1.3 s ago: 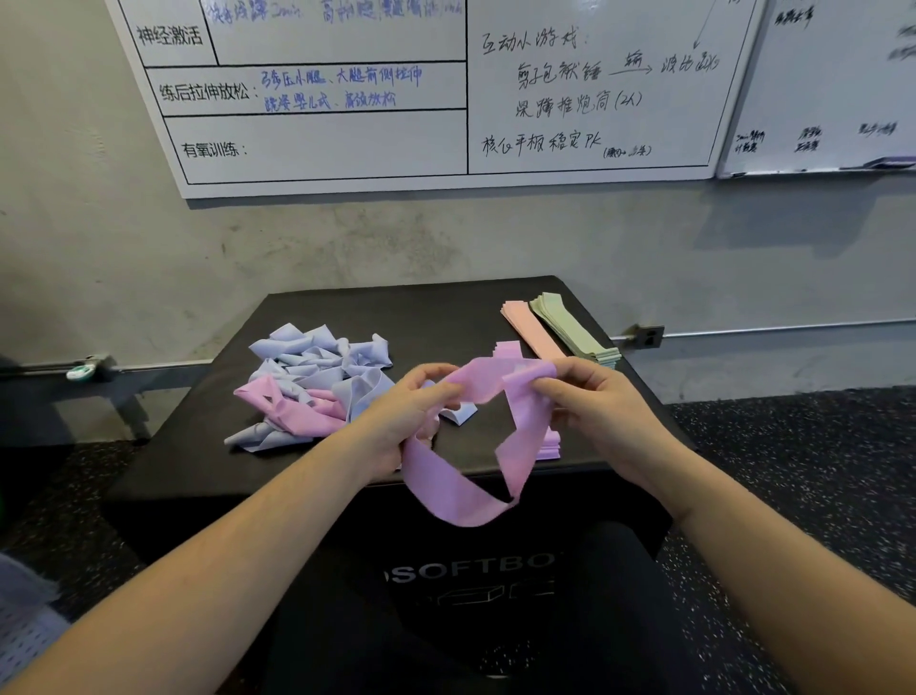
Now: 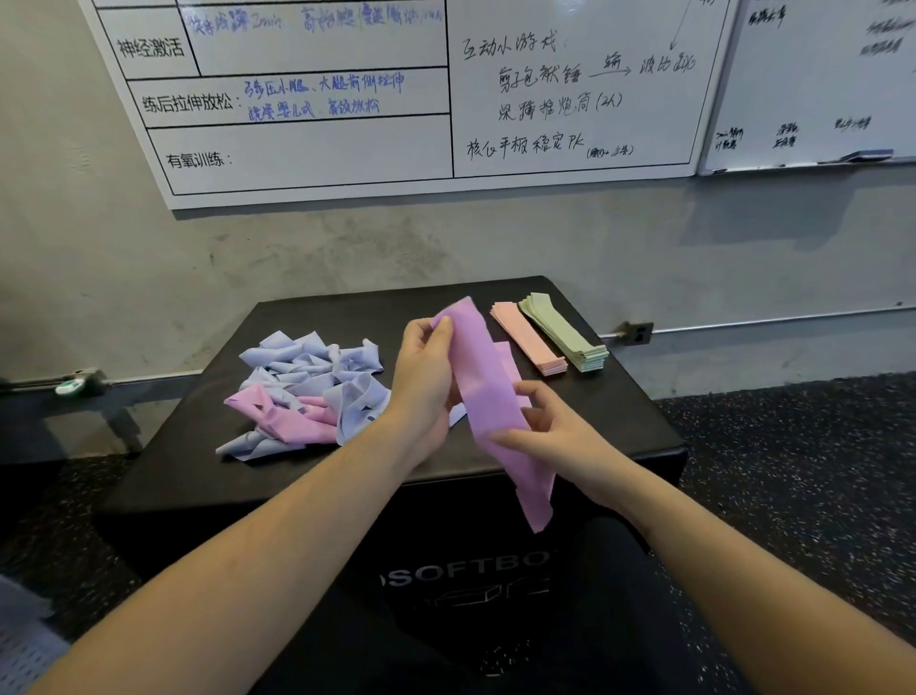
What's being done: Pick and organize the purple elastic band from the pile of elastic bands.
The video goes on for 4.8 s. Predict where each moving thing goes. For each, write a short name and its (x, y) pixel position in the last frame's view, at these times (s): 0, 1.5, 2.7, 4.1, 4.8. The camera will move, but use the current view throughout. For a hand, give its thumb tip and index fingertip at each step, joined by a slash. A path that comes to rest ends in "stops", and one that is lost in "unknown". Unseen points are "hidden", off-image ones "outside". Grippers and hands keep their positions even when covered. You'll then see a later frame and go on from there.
purple elastic band: (494, 406) (473, 396) (497, 409) (513, 379) (518, 377)
left hand: (446, 320)/(454, 330) (387, 348)/(396, 344) (401, 353)/(404, 352) (452, 299)/(456, 303) (491, 319)/(489, 321)
right hand: (488, 435)/(495, 401) (555, 441)/(535, 434) (596, 403)/(561, 418) (587, 459)/(567, 446) (550, 425)/(548, 417)

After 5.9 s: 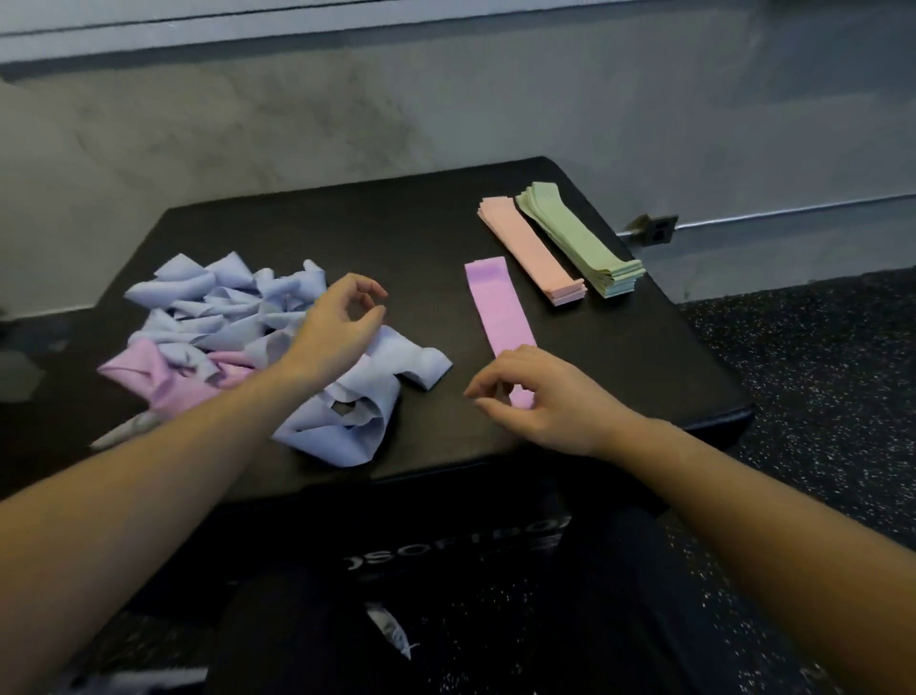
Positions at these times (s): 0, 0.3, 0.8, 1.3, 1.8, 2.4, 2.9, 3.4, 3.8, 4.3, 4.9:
purple elastic band: (155, 378) (155, 378) (147, 385) (193, 375) (259, 286) (374, 291) (484, 369) (493, 423) (525, 461) (510, 552) (552, 567)
left hand: (377, 306)/(383, 297) (223, 406)/(232, 388) (190, 436)/(152, 403) (187, 439)/(151, 390) (191, 439)/(190, 412) (314, 285)/(330, 291) (385, 344)/(392, 346) (418, 398)/(453, 370) (426, 387)/(437, 403) (497, 443)/(494, 476) (499, 456)/(528, 478)
right hand: (478, 405)/(469, 395) (351, 422)/(333, 415) (204, 443)/(164, 417) (240, 384)/(244, 398) (256, 281)/(227, 254) (353, 286)/(351, 246) (520, 392)/(483, 341) (543, 394)/(510, 422) (545, 419)/(502, 391) (534, 483)/(529, 486) (530, 465)/(498, 474)

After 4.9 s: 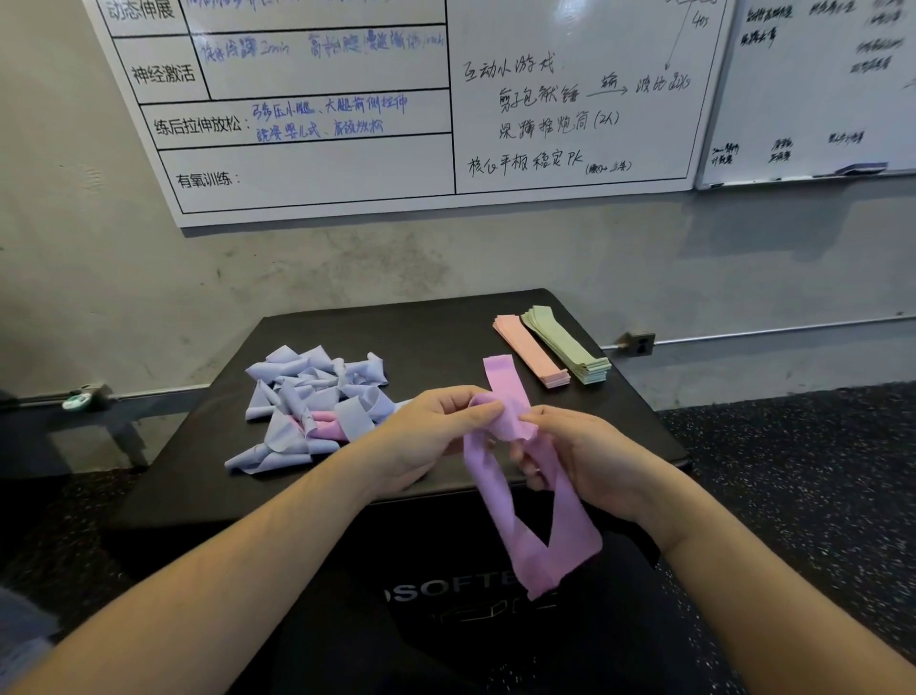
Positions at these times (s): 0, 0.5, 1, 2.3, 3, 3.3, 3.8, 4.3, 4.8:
purple elastic band: (530, 487) (478, 459) (502, 466) (461, 423) (478, 432) (472, 428) (496, 404) (516, 399) (514, 411)
left hand: (501, 407)/(514, 418) (506, 403)/(497, 406) (523, 412)/(495, 383) (403, 358)/(402, 356) (415, 374)/(420, 378) (413, 368)/(415, 370) (442, 358)/(442, 354) (492, 345)/(486, 341) (505, 360)/(498, 352)
right hand: (516, 426)/(502, 433) (531, 410)/(517, 396) (517, 393)/(502, 387) (519, 496)/(519, 429) (543, 463)/(541, 470) (545, 502)/(534, 447) (569, 470)/(563, 453) (558, 447)/(552, 438) (533, 455)/(529, 449)

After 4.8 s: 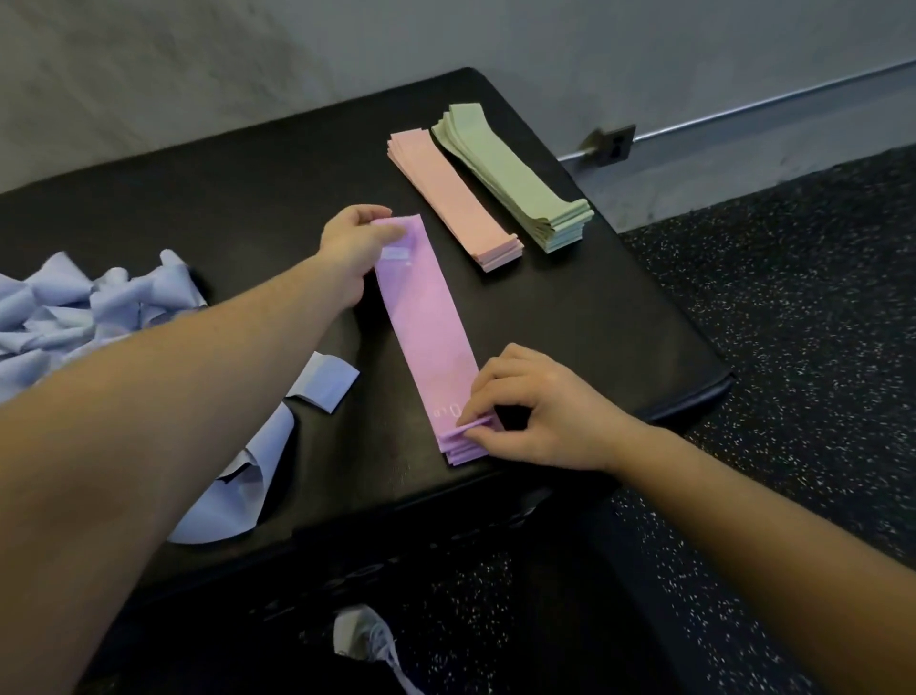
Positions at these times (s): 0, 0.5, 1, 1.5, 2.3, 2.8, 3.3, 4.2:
purple elastic band: (431, 330) (409, 301) (409, 301) (409, 301) (409, 301) (409, 301) hidden hidden
purple elastic band: (53, 441) (53, 441) (53, 441) (53, 441) (50, 416) (30, 336) (26, 385) (114, 662)
left hand: (406, 229)/(392, 213) (367, 223)/(362, 208) (190, 373)/(204, 363) (74, 467)/(51, 440) (64, 472)/(16, 435) (55, 476)/(38, 439) outside/(0, 363) outside
right hand: (468, 430)/(460, 416) (467, 416)/(461, 409) (365, 388)/(353, 387) (75, 433)/(41, 433) (71, 398)/(77, 399) (35, 309)/(10, 275) (5, 299)/outside (174, 617)/(286, 555)

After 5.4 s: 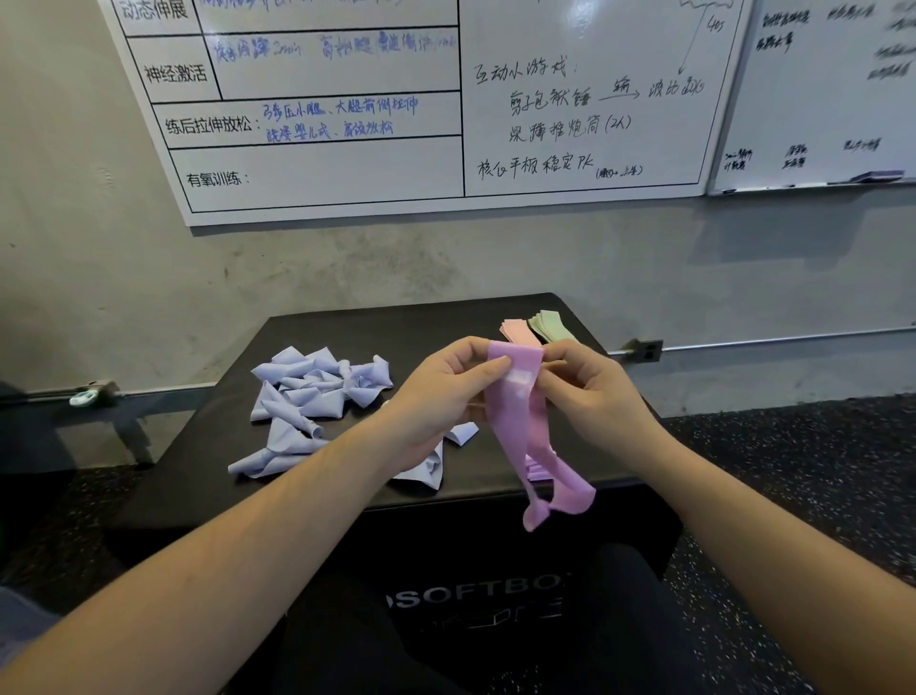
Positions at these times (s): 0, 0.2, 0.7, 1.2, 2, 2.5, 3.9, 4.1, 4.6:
purple elastic band: (524, 426) (505, 447) (520, 383) (495, 404) (490, 401) (516, 416) (525, 399) (530, 399) (544, 400)
left hand: (507, 362)/(516, 363) (514, 365)/(516, 368) (509, 328)/(490, 311) (430, 325)/(424, 321) (444, 313)/(440, 311) (441, 328)/(437, 326) (495, 306)/(491, 304) (493, 306)/(490, 304) (502, 340)/(497, 332)
right hand: (533, 371)/(522, 369) (534, 364)/(525, 362) (530, 400)/(535, 365) (533, 454)/(548, 470) (554, 482)/(559, 485) (593, 460)/(579, 461) (518, 438)/(516, 427) (540, 451)/(538, 446) (601, 481)/(573, 449)

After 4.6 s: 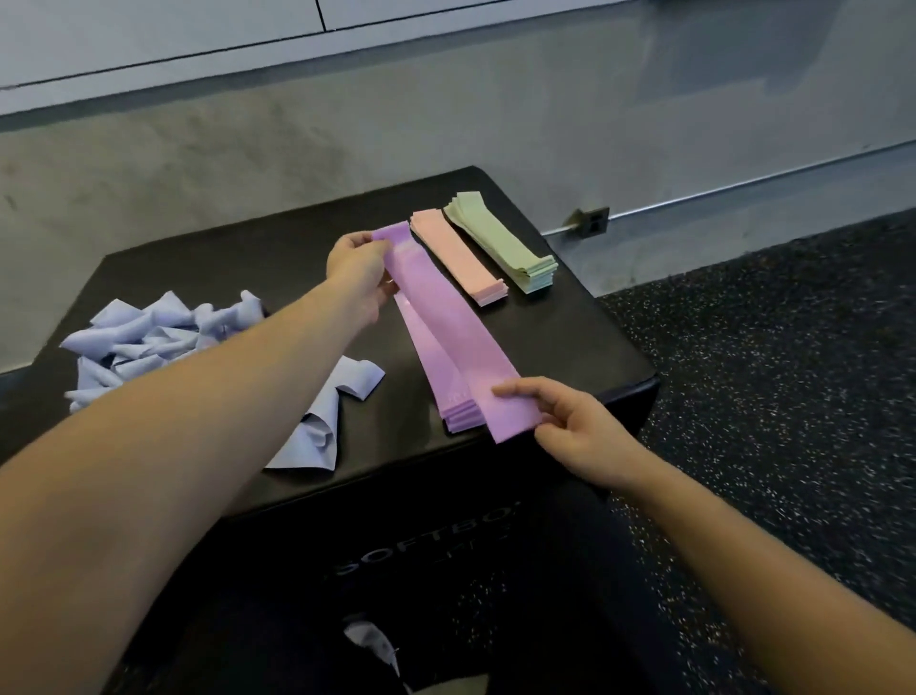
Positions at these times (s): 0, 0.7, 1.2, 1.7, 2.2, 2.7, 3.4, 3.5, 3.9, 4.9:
purple elastic band: (455, 330) (437, 342) (437, 347) hidden hidden hidden hidden hidden hidden hidden
stack of purple elastic bands: (437, 370) (437, 370) (437, 370) (443, 331) (410, 320) (355, 356) (398, 368) (406, 365) (449, 355) (446, 334)
left hand: (389, 250)/(382, 237) (409, 272)/(403, 270) (420, 291)/(414, 266) (417, 288)/(416, 278) (348, 289)/(352, 278) (292, 364)/(282, 337) (336, 402)/(357, 361) (340, 394)/(365, 356) (379, 380)/(388, 341) (354, 338)/(357, 310)
right hand: (537, 429)/(496, 398) (460, 402)/(451, 398) (460, 403)/(450, 399) (459, 400)/(446, 377) (450, 405)/(462, 364) (478, 370)/(464, 364) (532, 369)/(505, 335) (541, 366)/(511, 331) (570, 354)/(548, 321) (560, 350)/(552, 345)

